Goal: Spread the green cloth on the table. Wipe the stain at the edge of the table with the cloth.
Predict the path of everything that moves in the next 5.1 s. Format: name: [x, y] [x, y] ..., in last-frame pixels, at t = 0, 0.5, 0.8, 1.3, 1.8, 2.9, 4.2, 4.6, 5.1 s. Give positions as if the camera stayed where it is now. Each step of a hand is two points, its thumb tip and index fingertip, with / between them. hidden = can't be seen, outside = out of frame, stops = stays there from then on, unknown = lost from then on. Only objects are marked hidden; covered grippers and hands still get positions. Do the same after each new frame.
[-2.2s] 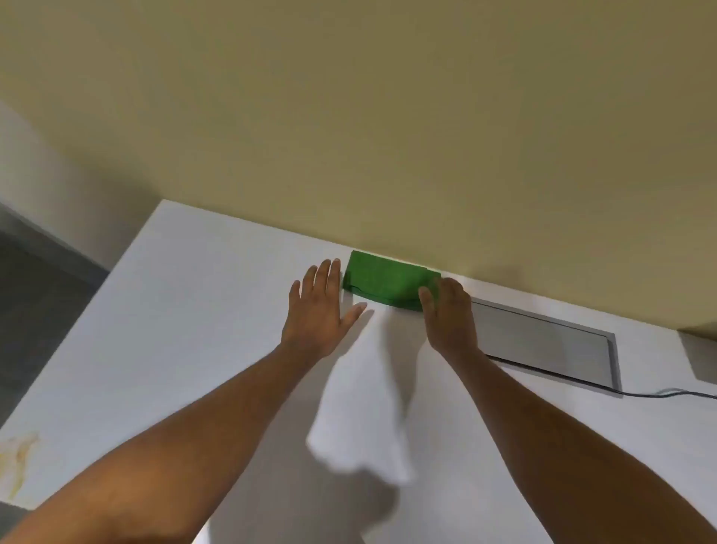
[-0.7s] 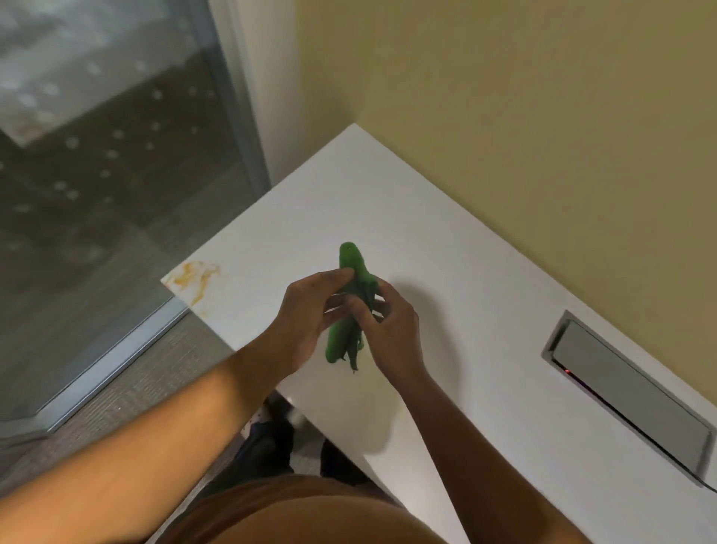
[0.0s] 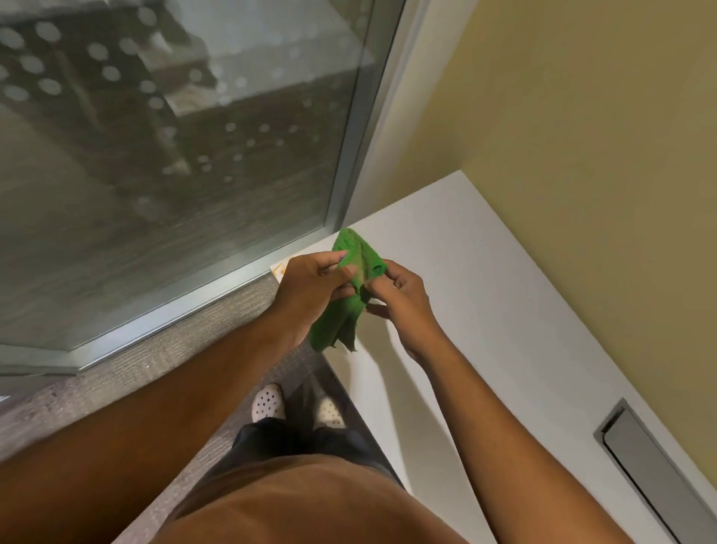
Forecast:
green cloth: [352, 286] [362, 252] [374, 219] [366, 304] [347, 275] [317, 275] [333, 280] [300, 266] [308, 276]
left hand: [350, 271]/[347, 255] [325, 247]/[329, 234] [321, 225]/[330, 213] [333, 366]/[331, 351] [348, 352]/[311, 348] [388, 364]/[317, 356] [372, 361]/[339, 342] [372, 363]/[340, 342] [369, 354]/[335, 341]
right hand: [369, 279]/[357, 271] [385, 227]/[382, 233] [416, 237]/[413, 229] [409, 330]/[399, 326] [311, 281]/[308, 253] [282, 280]/[279, 252] [323, 291]/[309, 267] [273, 263]/[275, 255] [291, 283]/[271, 267]

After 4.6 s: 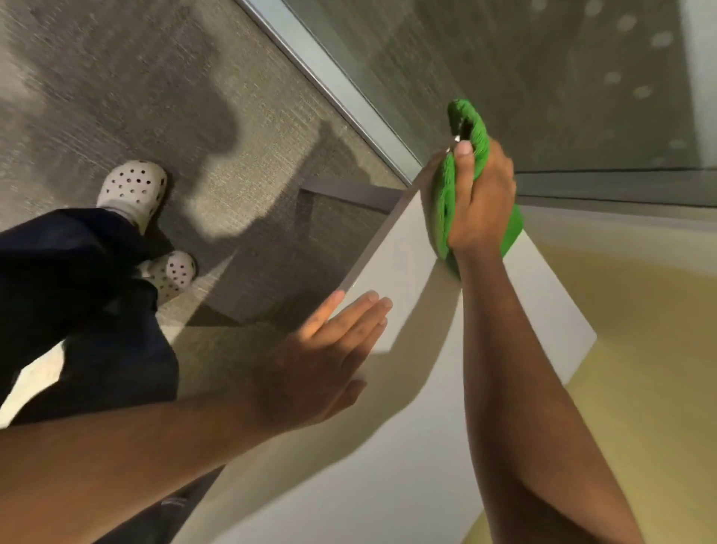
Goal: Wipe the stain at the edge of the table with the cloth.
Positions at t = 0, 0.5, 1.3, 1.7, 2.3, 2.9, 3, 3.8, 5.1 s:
green cloth: [473, 191] [472, 212] [460, 173] [441, 213] [467, 196] [466, 181] [449, 182] [430, 220] [453, 197]
left hand: [362, 365]/[377, 305] [378, 359]/[382, 300] [379, 363]/[380, 297] [375, 362]/[383, 298] [382, 357]/[386, 296] [381, 360]/[385, 298] [384, 363]/[383, 299] [378, 369]/[382, 302] [374, 360]/[345, 269]
right hand: [472, 141]/[466, 137] [446, 186]/[459, 139] [393, 192]/[410, 180] [398, 206]/[393, 175] [451, 160]/[467, 136] [469, 122]/[460, 148] [426, 133]/[447, 132] [380, 211]/[388, 164] [439, 144]/[478, 115]

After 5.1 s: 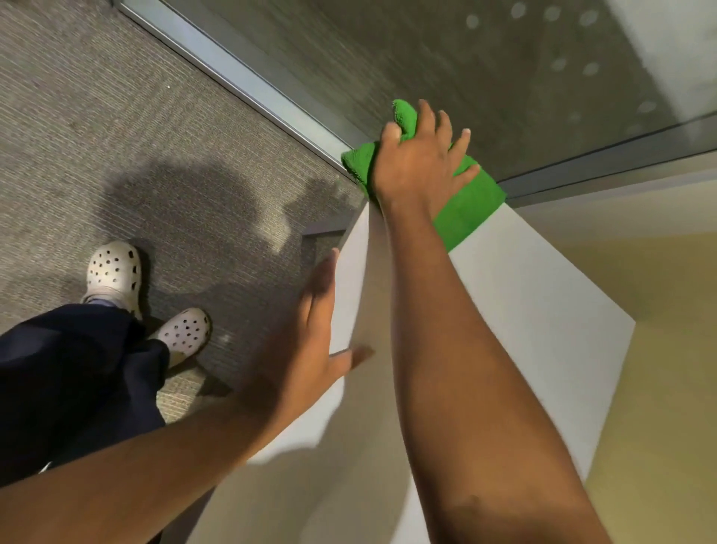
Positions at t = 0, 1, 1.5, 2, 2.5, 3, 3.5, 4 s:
green cloth: [426, 179] [418, 208] [424, 167] [435, 207] [424, 179] [460, 199] [424, 220] [430, 265]
left hand: [370, 350]/[324, 253] [361, 336]/[331, 264] [357, 338]/[330, 266] [362, 338]/[331, 267] [363, 339]/[329, 270] [360, 340]/[331, 268] [359, 330]/[333, 261] [335, 276]/[327, 261]
right hand: [398, 129]/[430, 101] [380, 192]/[401, 154] [397, 117]/[409, 134] [392, 188]/[418, 150] [386, 146]/[402, 105] [439, 155]/[464, 142] [384, 200]/[411, 164] [371, 274]/[394, 234]

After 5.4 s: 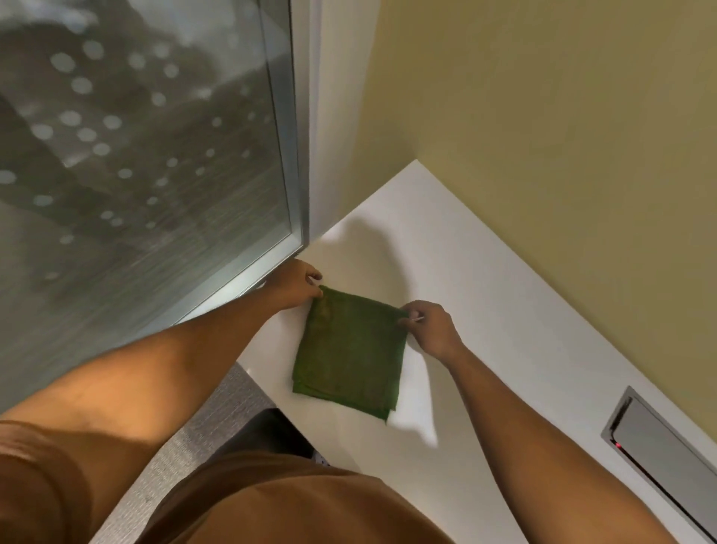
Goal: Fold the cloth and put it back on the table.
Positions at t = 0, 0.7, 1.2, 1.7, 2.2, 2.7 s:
green cloth: [352, 351] [348, 380] [362, 392] [514, 392] [602, 357] [611, 362]
left hand: [321, 294]/[318, 276] [293, 398]/[291, 393] [341, 375]/[341, 366] [483, 380]/[487, 356] [564, 340]/[577, 325] [583, 360]/[591, 334]
right hand: [401, 317]/[400, 318] [406, 415]/[390, 408] [397, 402]/[397, 393] [547, 413]/[548, 404] [633, 384]/[651, 376] [627, 386]/[634, 370]

